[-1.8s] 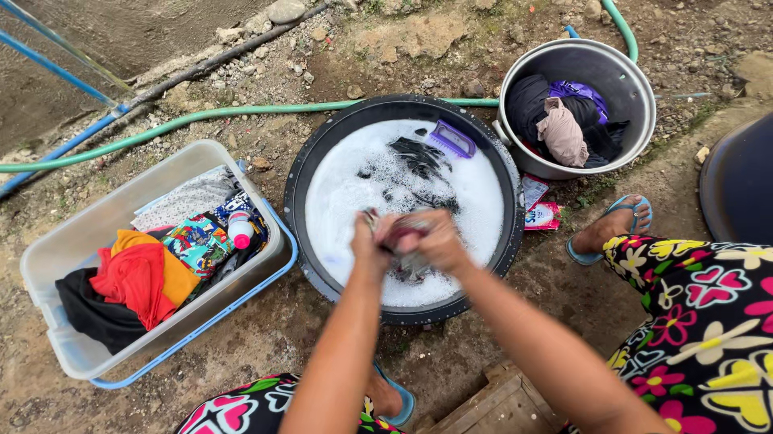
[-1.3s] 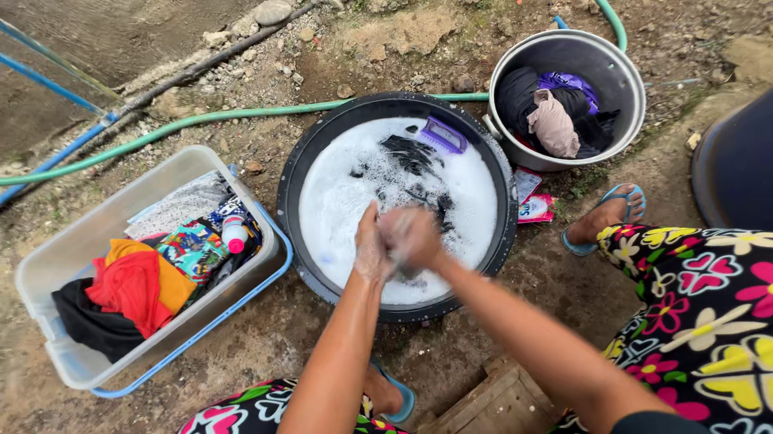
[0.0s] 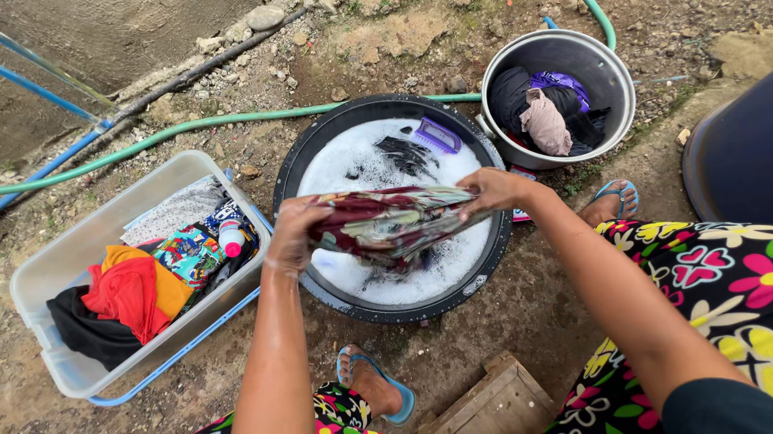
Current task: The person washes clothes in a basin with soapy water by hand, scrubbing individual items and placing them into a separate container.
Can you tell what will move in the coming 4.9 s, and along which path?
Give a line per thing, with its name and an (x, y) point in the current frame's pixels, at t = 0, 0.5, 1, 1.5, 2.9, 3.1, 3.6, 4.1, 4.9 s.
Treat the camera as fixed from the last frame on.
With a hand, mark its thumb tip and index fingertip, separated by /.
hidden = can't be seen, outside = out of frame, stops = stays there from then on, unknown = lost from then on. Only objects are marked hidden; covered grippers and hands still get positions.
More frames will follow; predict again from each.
maroon and pale green patterned garment: (389, 224) (407, 253) (411, 234) (386, 215) (423, 234) (399, 226) (415, 261) (420, 234) (413, 257)
left hand: (325, 212)/(343, 205) (381, 219)/(407, 227) (398, 200)/(411, 203) (345, 173)/(365, 163) (416, 219)/(402, 237) (345, 177)/(358, 186) (389, 218)/(409, 222) (422, 245)/(404, 244) (376, 217)/(401, 220)
right hand: (457, 222)/(457, 209) (387, 225)/(390, 221) (416, 167)/(425, 173) (409, 248)/(406, 231) (424, 225)/(423, 219) (442, 228)/(438, 221) (384, 217)/(393, 228) (444, 159)/(436, 174) (380, 239)/(382, 236)

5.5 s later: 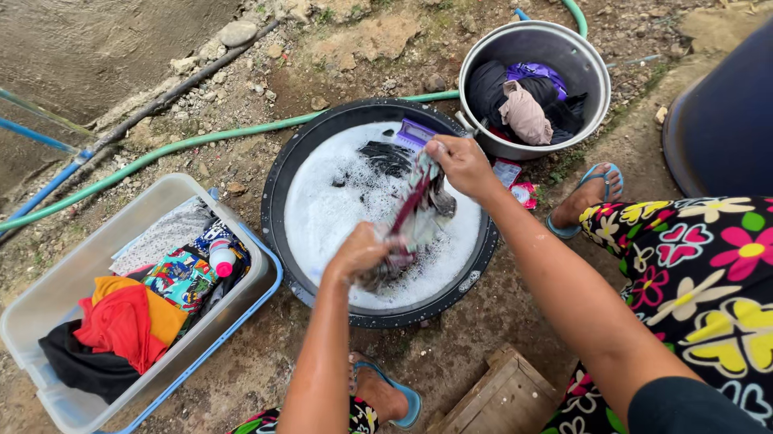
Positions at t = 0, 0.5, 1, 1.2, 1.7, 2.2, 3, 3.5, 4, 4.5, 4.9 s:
maroon and pale green patterned garment: (414, 219) (382, 228) (392, 232) (388, 233) (394, 249) (394, 240) (409, 244) (395, 241) (373, 227) (384, 251) (420, 202)
left hand: (406, 240)/(395, 245) (366, 182)/(368, 191) (348, 191)/(363, 193) (341, 205)/(363, 203) (366, 209)/(401, 218) (382, 189)/(388, 201) (378, 216)/(406, 218) (401, 210)/(381, 194) (304, 208)/(336, 200) (376, 219)/(400, 219) (386, 207)/(384, 189)
right hand: (431, 147)/(433, 157) (407, 216)/(403, 218) (425, 243)/(422, 235) (412, 222)/(401, 220) (369, 234)/(370, 238) (397, 207)/(397, 205) (363, 247)/(365, 246) (394, 204)/(402, 198) (410, 216)/(400, 211) (374, 253)/(380, 254) (474, 119)/(464, 127)

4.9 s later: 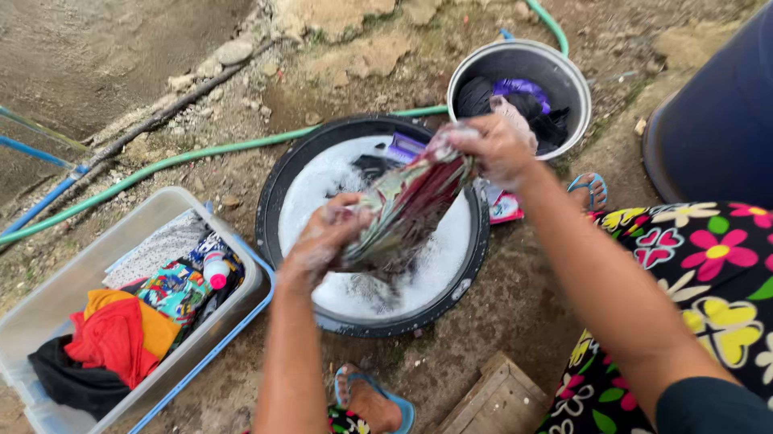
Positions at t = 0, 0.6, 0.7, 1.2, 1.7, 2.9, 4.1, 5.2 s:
maroon and pale green patterned garment: (401, 215) (395, 241) (378, 241) (369, 265) (373, 256) (350, 276) (372, 264) (384, 250)
left hand: (369, 220)/(367, 203) (375, 221)/(377, 220) (321, 203)/(337, 208) (342, 228)/(366, 229) (355, 216)/(349, 223) (326, 221)/(349, 233) (382, 218)/(380, 220) (372, 200)/(377, 205)
right hand: (449, 137)/(441, 145) (404, 224)/(403, 210) (411, 244)/(415, 234) (350, 264)/(351, 263) (355, 205)/(356, 205) (336, 267)/(335, 261) (391, 230)/(406, 224) (408, 226)/(415, 224)

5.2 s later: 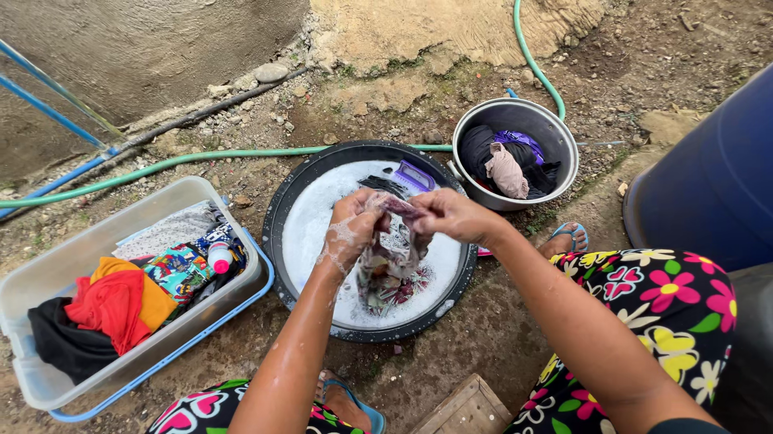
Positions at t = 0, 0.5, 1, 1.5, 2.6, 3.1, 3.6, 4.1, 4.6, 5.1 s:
maroon and pale green patterned garment: (390, 247) (388, 243) (372, 226) (406, 207) (359, 263) (376, 238) (379, 268) (396, 238) (381, 230) (381, 248)
left hand: (386, 201)/(390, 206) (370, 197)/(388, 205) (275, 151)/(311, 176) (332, 249)/(349, 246) (366, 231)/(377, 235) (335, 204)/(343, 213) (368, 225)/(381, 225) (390, 266)/(394, 268) (363, 204)/(372, 197) (340, 235)/(351, 230)
right hand: (414, 228)/(421, 228) (402, 221)/(398, 202) (445, 211)/(447, 212) (468, 111)/(464, 110) (371, 227)/(370, 219) (414, 261)/(421, 253) (357, 232)/(365, 232) (398, 188)/(414, 183) (419, 249)/(415, 235) (404, 254)/(389, 219)

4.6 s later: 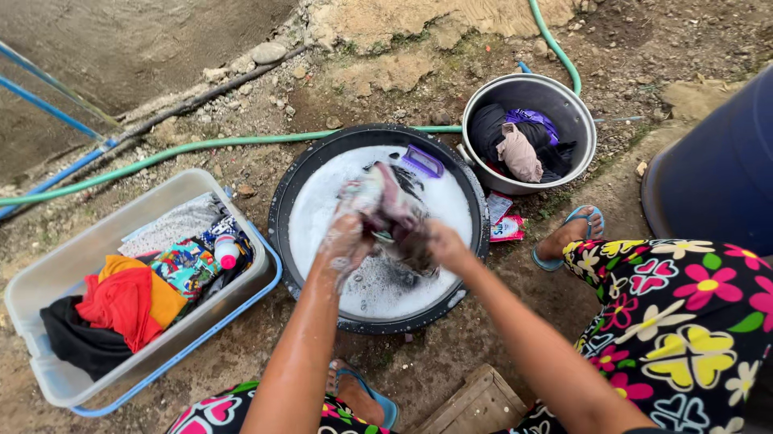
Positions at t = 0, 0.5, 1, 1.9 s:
maroon and pale green patterned garment: (389, 219) (390, 239) (389, 259) (396, 232)
left hand: (370, 194)/(379, 187) (346, 225)/(358, 220) (383, 236)/(398, 238) (318, 188)/(333, 188)
right hand: (429, 237)/(424, 223) (415, 248)/(397, 209) (366, 266)/(358, 246) (436, 218)/(427, 209)

